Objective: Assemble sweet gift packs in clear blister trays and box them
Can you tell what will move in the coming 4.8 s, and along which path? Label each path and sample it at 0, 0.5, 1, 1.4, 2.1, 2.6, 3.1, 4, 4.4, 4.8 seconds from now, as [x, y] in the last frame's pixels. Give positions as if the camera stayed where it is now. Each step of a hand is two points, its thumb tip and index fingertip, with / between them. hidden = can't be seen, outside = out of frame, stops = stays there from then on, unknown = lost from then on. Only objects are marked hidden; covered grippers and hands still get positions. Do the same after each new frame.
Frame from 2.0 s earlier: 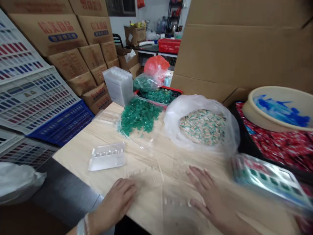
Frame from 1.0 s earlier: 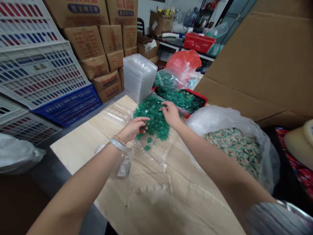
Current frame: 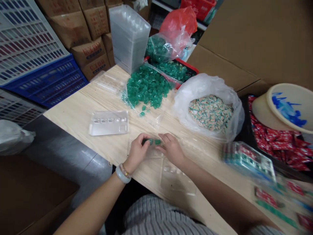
left hand: [149, 141]/[151, 139] [157, 140]/[153, 145] [151, 147]/[151, 151] [143, 146]/[145, 143] [144, 149]/[145, 144] [145, 150]/[146, 145] [143, 152]/[151, 140] [138, 152]/[140, 138] [147, 80]/[148, 76] [142, 72]/[143, 72]
right hand: [156, 144]/[156, 138] [156, 144]/[154, 138] [161, 138]/[162, 135] [153, 144]/[150, 144] [153, 144]/[152, 143] [150, 147]/[150, 141] [148, 148]/[149, 146] [146, 145]/[147, 137] [155, 77]/[151, 76] [157, 78]/[155, 76]

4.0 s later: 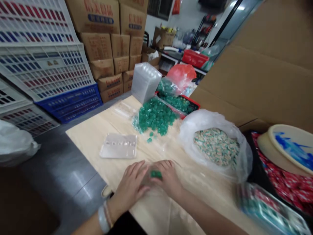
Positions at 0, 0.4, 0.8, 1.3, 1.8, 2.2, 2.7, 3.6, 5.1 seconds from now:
green square sweet: hidden hidden hidden hidden [138, 171] [142, 171] [145, 168] [146, 167] [140, 161]
green square sweet: hidden hidden hidden hidden hidden hidden hidden [135, 206] [177, 216]
left hand: [145, 181]/[148, 165] [157, 110]/[158, 107] [154, 105]/[155, 104] [159, 120]/[159, 121] [136, 176]/[141, 165] [139, 174]/[144, 168] [142, 172]/[148, 166] [135, 215]/[139, 208] [179, 220]/[181, 210]
right hand: [153, 174]/[154, 165] [164, 109]/[161, 107] [166, 109]/[164, 107] [160, 120]/[159, 117] [151, 174]/[149, 174] [150, 173]/[148, 172] [152, 178]/[152, 177] [144, 173]/[143, 171] [196, 207]/[189, 198]

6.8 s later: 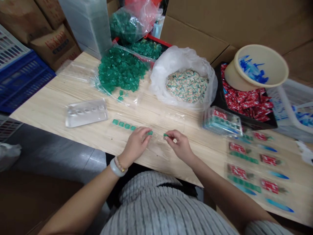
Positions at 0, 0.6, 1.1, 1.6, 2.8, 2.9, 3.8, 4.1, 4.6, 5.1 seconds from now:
green square sweet: [165, 135] [158, 134] [157, 140] [155, 135] [153, 137] stops
green square sweet: hidden hidden hidden hidden hidden hidden [147, 98] [174, 138] [166, 138] [159, 139]
green square sweet: hidden hidden hidden hidden hidden hidden [131, 102] [147, 120] [155, 131] [156, 131]
left hand: [153, 137]/[154, 132] [157, 134]/[158, 133] [154, 139]/[158, 139] [150, 140]/[154, 132] [120, 101]/[121, 101] [118, 96]/[116, 97] [129, 101]/[133, 97] [150, 119]/[153, 118] [155, 131]/[160, 129] [155, 130]/[160, 128]
right hand: [165, 137]/[165, 137] [158, 137]/[157, 134] [160, 141]/[158, 140] [159, 136]/[156, 136] [144, 113]/[144, 107] [130, 95]/[129, 97] [142, 94]/[144, 93] [175, 137]/[174, 135] [159, 140]/[159, 140] [163, 141]/[159, 140]

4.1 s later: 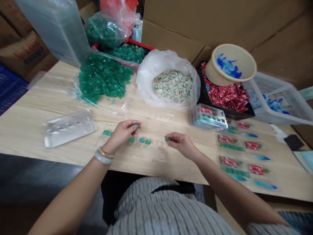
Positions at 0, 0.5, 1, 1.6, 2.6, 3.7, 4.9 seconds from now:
green square sweet: [167, 139] [160, 141] [153, 143] [153, 145] [149, 143] stops
green square sweet: [137, 126] [147, 135] [148, 135] [149, 135] [154, 137] [154, 143] [154, 143]
left hand: [139, 126]/[142, 124] [146, 137]/[151, 134] [146, 135]/[151, 133] [145, 137]/[151, 134] [146, 134]/[150, 134] [115, 120]/[117, 118] unknown
right hand: [166, 140]/[166, 137] [152, 145]/[152, 144] [156, 146]/[152, 145] [155, 148]/[155, 150] [155, 137]/[156, 136] [147, 128]/[145, 120] [134, 81]/[132, 78]

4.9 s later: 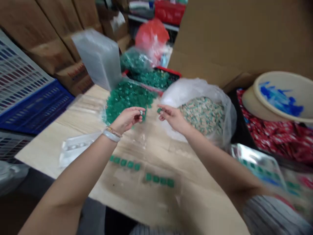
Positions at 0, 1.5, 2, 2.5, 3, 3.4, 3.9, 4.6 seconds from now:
green square sweet: [159, 110] [185, 192] stops
green square sweet: hidden hidden hidden hidden hidden hidden [168, 138] [185, 150]
green square sweet: hidden hidden hidden hidden hidden hidden [192, 132] [189, 144]
right hand: [160, 113]/[157, 109] [180, 150]/[178, 149] [178, 155]/[175, 149] [157, 93]/[152, 94] unknown

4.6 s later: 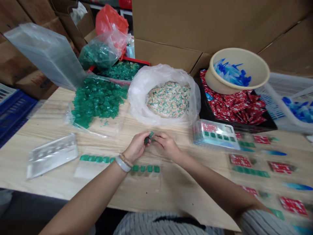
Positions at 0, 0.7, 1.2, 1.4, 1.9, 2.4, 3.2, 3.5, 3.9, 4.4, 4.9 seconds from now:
green square sweet: [152, 135] [151, 135] [149, 135] [149, 135] [148, 135] [150, 137] [149, 136] [149, 137] [159, 148] [159, 149] [167, 151]
green square sweet: [155, 129] [156, 140] [160, 136] [160, 138] [156, 140] [156, 141] [155, 142] [155, 142] [166, 140] [166, 151] [177, 156]
left hand: [151, 133]/[152, 136] [150, 134]/[151, 136] [150, 133]/[150, 136] [150, 133]/[150, 135] [150, 134]/[149, 136] [151, 135]/[150, 138] [150, 134]/[150, 138] [150, 135]/[150, 138] [158, 146]/[159, 145] [159, 154]/[158, 151] [168, 150]/[170, 147]
right hand: [155, 142]/[150, 140] [158, 142]/[154, 144] [161, 137]/[160, 134] [158, 137]/[159, 138] [152, 141]/[155, 140] [155, 143]/[152, 140] [155, 144]/[151, 141] [153, 144]/[152, 139] [167, 144]/[164, 141] [166, 154]/[163, 147] [178, 155]/[175, 153]

